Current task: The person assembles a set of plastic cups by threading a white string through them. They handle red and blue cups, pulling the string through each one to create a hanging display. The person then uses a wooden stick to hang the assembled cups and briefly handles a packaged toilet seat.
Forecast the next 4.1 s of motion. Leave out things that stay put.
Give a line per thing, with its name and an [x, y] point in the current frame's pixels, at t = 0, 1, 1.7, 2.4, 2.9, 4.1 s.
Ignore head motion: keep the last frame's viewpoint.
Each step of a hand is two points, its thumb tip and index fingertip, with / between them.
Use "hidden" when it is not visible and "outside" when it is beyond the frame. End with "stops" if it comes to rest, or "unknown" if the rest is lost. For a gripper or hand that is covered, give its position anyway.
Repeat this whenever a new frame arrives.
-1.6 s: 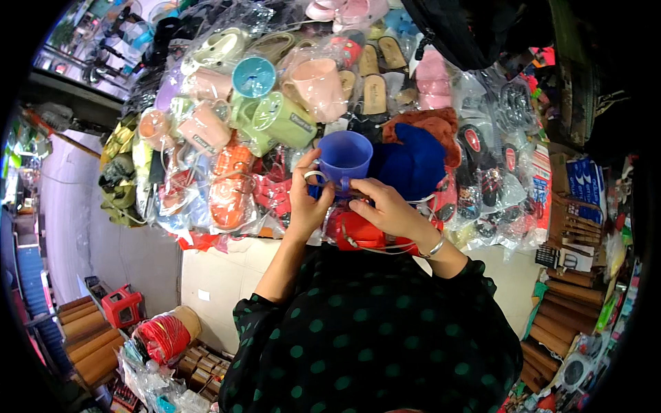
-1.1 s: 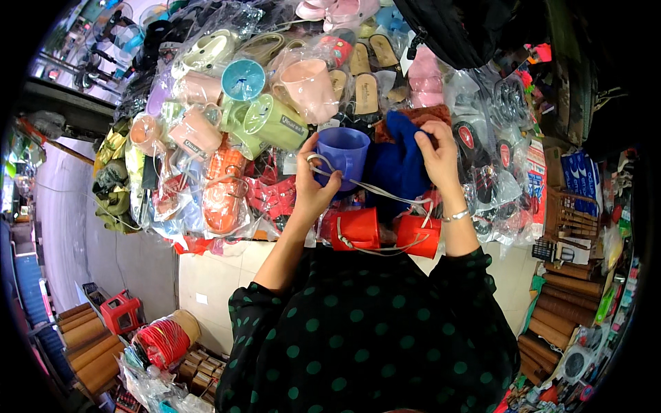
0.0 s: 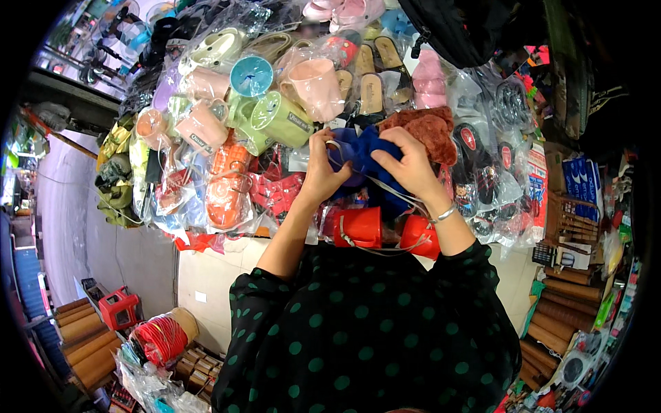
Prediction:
bunch of plastic cups on strings: [336, 150] [335, 152] [332, 150] [214, 243] [143, 310] [84, 289]
blue cloth: [377, 165] [378, 174] [382, 180] [385, 166] stops
left hand: [347, 162]/[332, 138] [344, 161]/[327, 134] [334, 166]/[318, 145] unknown
right hand: [378, 154]/[382, 142] [374, 159]/[376, 149] [361, 168]/[355, 156] [404, 132]/[401, 118] [268, 197]/[264, 193] [42, 195]/[36, 241]

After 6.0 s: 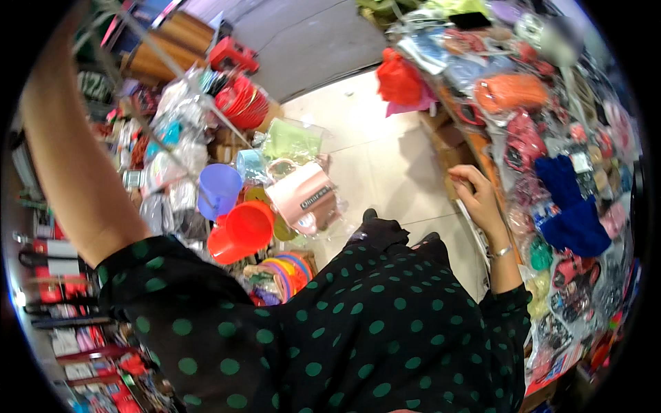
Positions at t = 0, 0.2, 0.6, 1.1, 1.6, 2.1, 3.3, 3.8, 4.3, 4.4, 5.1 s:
bunch of plastic cups on strings: hidden [221, 203] [214, 169] [250, 117] [269, 65] outside outside outside outside outside [222, 36]
long wooden stick: outside outside outside outside outside outside outside outside outside outside [351, 193]
right hand: [459, 185]/[454, 174] [437, 192]/[433, 186] [378, 198]/[375, 197] [385, 178]/[383, 176] [391, 91]/[389, 91] [346, 58]/[346, 59] outside outside [272, 47]/[279, 49] [268, 68]/[275, 72] [292, 167]/[289, 177]

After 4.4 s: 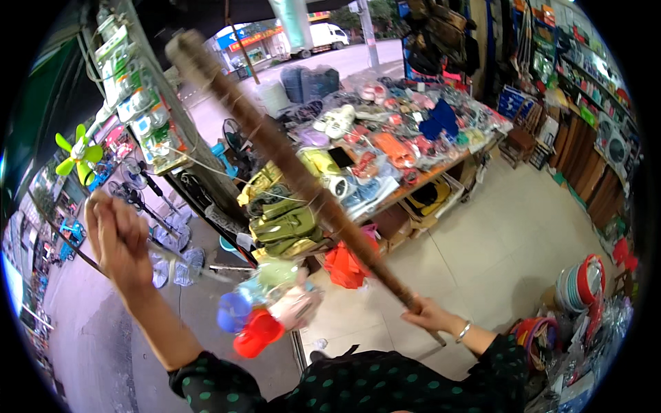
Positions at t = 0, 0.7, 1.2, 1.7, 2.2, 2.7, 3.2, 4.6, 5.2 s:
bunch of plastic cups on strings: [266, 307] [474, 201] [460, 142] [469, 136] [482, 70] [447, 40] [417, 6] [406, 2] [409, 9]
long wooden stick: [325, 206] [506, 165] [484, 135] [462, 108] [481, 66] [456, 50] [430, 40] [418, 38] [422, 53]
left hand: [100, 202]/[110, 196] [460, 31]/[457, 29] [475, 34]/[472, 33] [464, 27]/[461, 24] [493, 103]/[492, 91] [478, 68]/[472, 62] [436, 11]/[432, 9] [423, 12]/[418, 10] [433, 33]/[426, 32]
right hand: [403, 315]/[408, 307] [494, 261]/[501, 261] [495, 217]/[499, 219] [502, 176]/[501, 176] [503, 95]/[494, 105] [482, 85]/[475, 69] [464, 135]/[465, 134] [455, 131]/[456, 130] [472, 152]/[470, 150]

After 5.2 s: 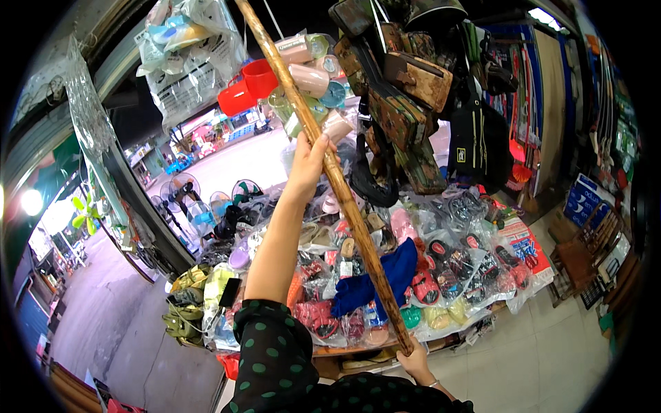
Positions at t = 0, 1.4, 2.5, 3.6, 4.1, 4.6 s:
bunch of plastic cups on strings: [289, 88] [289, 88] [274, 95] [296, 82] stops
long wooden stick: [336, 176] [461, 202] [483, 166] [440, 189] [267, 233] [249, 216]
left hand: [328, 140]/[325, 135] [300, 195]/[301, 185] [185, 79]/[199, 61] [344, 240]/[347, 221] [310, 316]/[315, 294] [163, 142]/[181, 137]
right hand: [399, 353]/[405, 344] [432, 384]/[437, 384] [435, 351]/[440, 349] [428, 365]/[433, 363] [374, 386]/[382, 375] [368, 379]/[375, 375]

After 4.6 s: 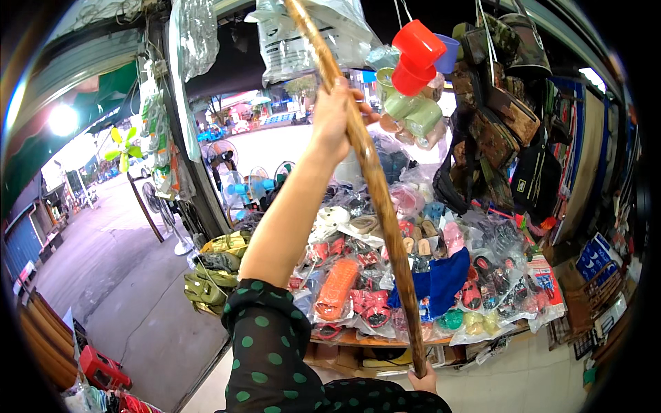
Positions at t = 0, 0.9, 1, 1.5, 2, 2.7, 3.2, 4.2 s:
long wooden stick: [377, 186] [405, 174] [408, 174] [413, 178] [406, 166] [410, 210] [415, 287] [404, 313]
bundle of packaged toilet seat and bath sponges: [310, 36] [310, 36] [310, 36] [313, 41] [309, 43] [378, 122] [431, 206] [426, 293]
left hand: [340, 81]/[351, 86] [388, 116]/[400, 117] [388, 116]/[401, 116] [391, 119]/[409, 122] [384, 107]/[399, 110] [388, 117]/[404, 123] [433, 230]/[442, 221] [440, 336]/[439, 330]
right hand: [410, 373]/[416, 370] [421, 344]/[430, 342] [426, 343]/[437, 339] [432, 346]/[445, 339] [426, 333]/[440, 326] [415, 358]/[425, 351] [444, 402]/[451, 396] outside

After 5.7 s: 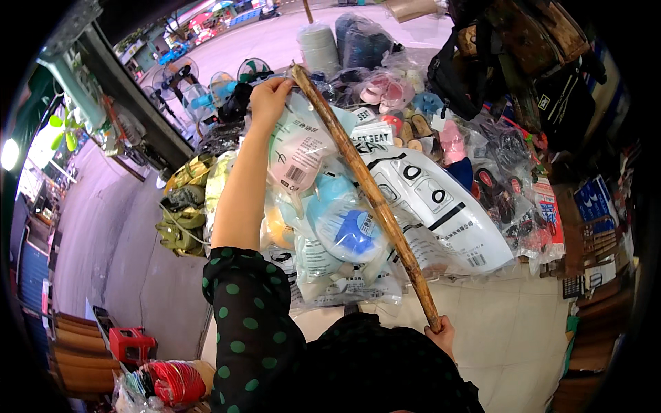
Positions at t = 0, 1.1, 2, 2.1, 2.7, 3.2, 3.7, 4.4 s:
blue cloth: [462, 172] [462, 172] [462, 172] [462, 172] [411, 202] [367, 302] [446, 200] [436, 214]
long wooden stick: [374, 196] [579, 264] [554, 253] stops
bundle of packaged toilet seat and bath sponges: [362, 201] [327, 242] [340, 350] [342, 345] [360, 328] [351, 344] [393, 322] [381, 309]
left hand: [289, 82]/[289, 83] [162, 125]/[161, 119] [178, 352]/[178, 345] [203, 344]/[203, 339] [293, 313]/[290, 308] [333, 299]/[331, 297] [337, 281]/[335, 276] [322, 281]/[314, 267]
right hand: [428, 327]/[433, 326] [538, 286]/[540, 287] [513, 228]/[525, 217] [487, 217]/[496, 201] [429, 191]/[432, 178] [331, 253]/[334, 242] [398, 201]/[390, 189] [358, 257]/[352, 256]

